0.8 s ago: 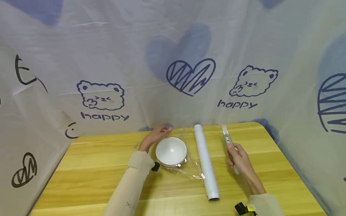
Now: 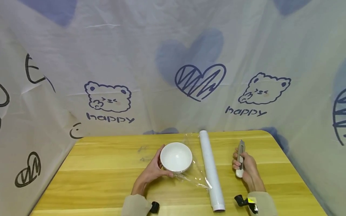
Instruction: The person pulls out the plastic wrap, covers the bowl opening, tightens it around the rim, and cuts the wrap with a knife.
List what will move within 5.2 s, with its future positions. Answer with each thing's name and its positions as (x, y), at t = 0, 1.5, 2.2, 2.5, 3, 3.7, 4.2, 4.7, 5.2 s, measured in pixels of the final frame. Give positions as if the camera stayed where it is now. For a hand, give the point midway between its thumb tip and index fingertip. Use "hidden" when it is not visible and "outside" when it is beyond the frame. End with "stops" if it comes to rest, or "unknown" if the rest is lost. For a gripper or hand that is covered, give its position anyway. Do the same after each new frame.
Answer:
white roll of plastic wrap: (210, 169) (210, 169) (210, 169) (218, 168) (224, 167) stops
clear sheet of plastic wrap: (194, 167) (194, 167) (194, 167) (188, 169) (186, 168) (185, 168) (186, 167) (186, 167) (189, 170)

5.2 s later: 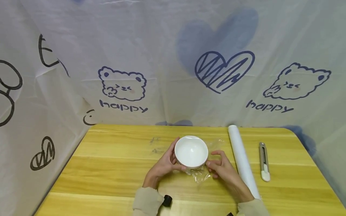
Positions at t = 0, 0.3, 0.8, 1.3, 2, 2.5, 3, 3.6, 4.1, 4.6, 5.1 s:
clear sheet of plastic wrap: (202, 166) (202, 166) (203, 165) (205, 165) (204, 165) (203, 161) (205, 160) (204, 160) (207, 160) (203, 161) (202, 161)
right hand: (206, 155) (204, 158) (203, 160) (207, 162) (204, 167) (192, 169) (201, 167) (206, 153) (211, 157) (205, 159) (196, 169)

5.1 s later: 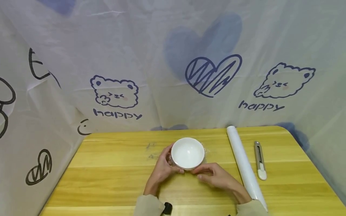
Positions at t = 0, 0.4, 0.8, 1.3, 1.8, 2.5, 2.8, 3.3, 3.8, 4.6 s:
right hand: (192, 172) (198, 167) (197, 159) (200, 168) (191, 169) (199, 160) (200, 161) (207, 163) (199, 165) (196, 164)

